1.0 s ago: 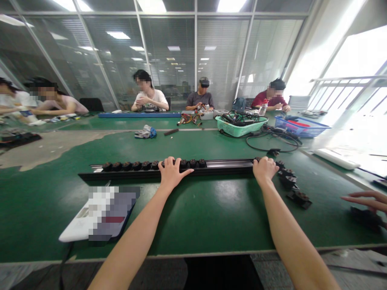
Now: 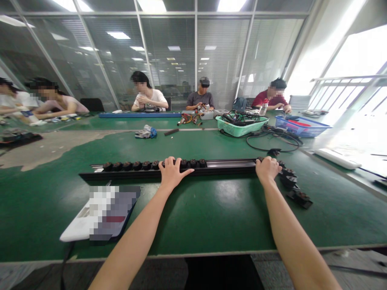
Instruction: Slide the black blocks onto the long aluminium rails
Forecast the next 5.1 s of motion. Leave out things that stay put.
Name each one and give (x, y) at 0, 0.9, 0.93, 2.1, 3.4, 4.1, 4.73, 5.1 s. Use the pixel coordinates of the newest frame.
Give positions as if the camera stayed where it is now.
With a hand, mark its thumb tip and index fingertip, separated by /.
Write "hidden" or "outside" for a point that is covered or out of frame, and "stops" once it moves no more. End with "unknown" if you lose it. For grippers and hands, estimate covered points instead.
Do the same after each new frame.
right hand: (259, 160)/(264, 161) (262, 160)/(267, 161) (262, 160)/(267, 161) (263, 161)/(269, 160) (263, 161)/(271, 159) (265, 161)/(273, 160) (267, 161)/(276, 160) (268, 161)/(277, 159)

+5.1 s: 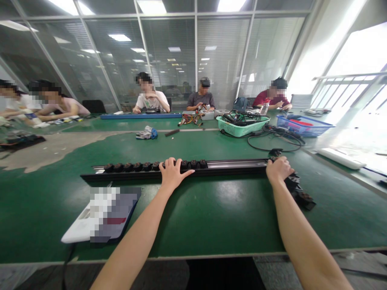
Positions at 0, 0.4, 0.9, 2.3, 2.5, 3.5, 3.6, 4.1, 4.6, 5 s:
black plastic block: (275, 163) (276, 163) (279, 162) (283, 163) stops
right hand: (270, 161)/(279, 160) (270, 161)/(280, 160) (273, 161)/(282, 160) (215, 161)/(214, 155) (200, 164)/(199, 159) (201, 164)/(195, 163) (201, 164)/(195, 163) (202, 164)/(196, 161) (202, 164)/(197, 165) (202, 164)/(196, 165)

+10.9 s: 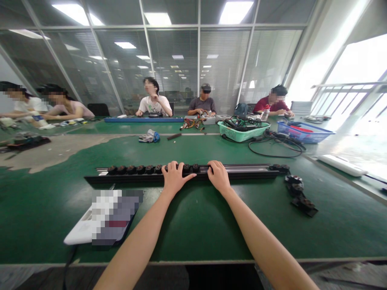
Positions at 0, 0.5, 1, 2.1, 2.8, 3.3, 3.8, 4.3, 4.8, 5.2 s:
right hand: (211, 168)/(206, 165) (210, 167)/(211, 164) (212, 167)/(212, 164) (213, 166)/(213, 164) (214, 166)/(211, 165) (215, 166)/(212, 165) stops

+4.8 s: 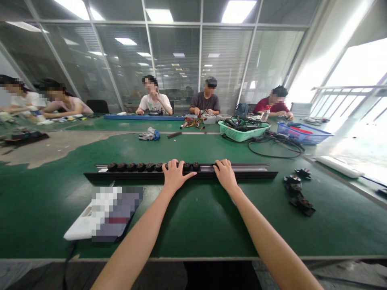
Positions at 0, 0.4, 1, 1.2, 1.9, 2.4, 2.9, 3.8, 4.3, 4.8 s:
black plastic block: (219, 166) (221, 166) (222, 167) (222, 166) (223, 166) (225, 167) (225, 167) (226, 167) stops
right hand: (216, 166)/(214, 165) (218, 165)/(215, 164) (219, 167)/(215, 163) (219, 167)/(216, 163) (221, 167)/(216, 163) (222, 167)/(218, 163) (223, 167)/(219, 163) (224, 167)/(220, 163) stops

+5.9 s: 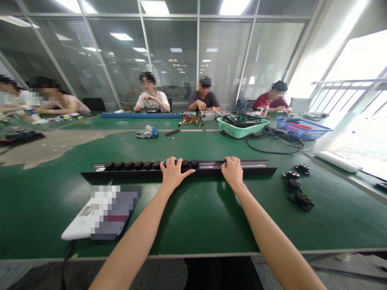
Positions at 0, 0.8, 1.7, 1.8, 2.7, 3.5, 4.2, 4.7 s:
right hand: (226, 163)/(223, 160) (227, 163)/(225, 160) (228, 162)/(226, 160) (228, 162)/(226, 160) (230, 162)/(227, 160) (231, 162)/(229, 159) stops

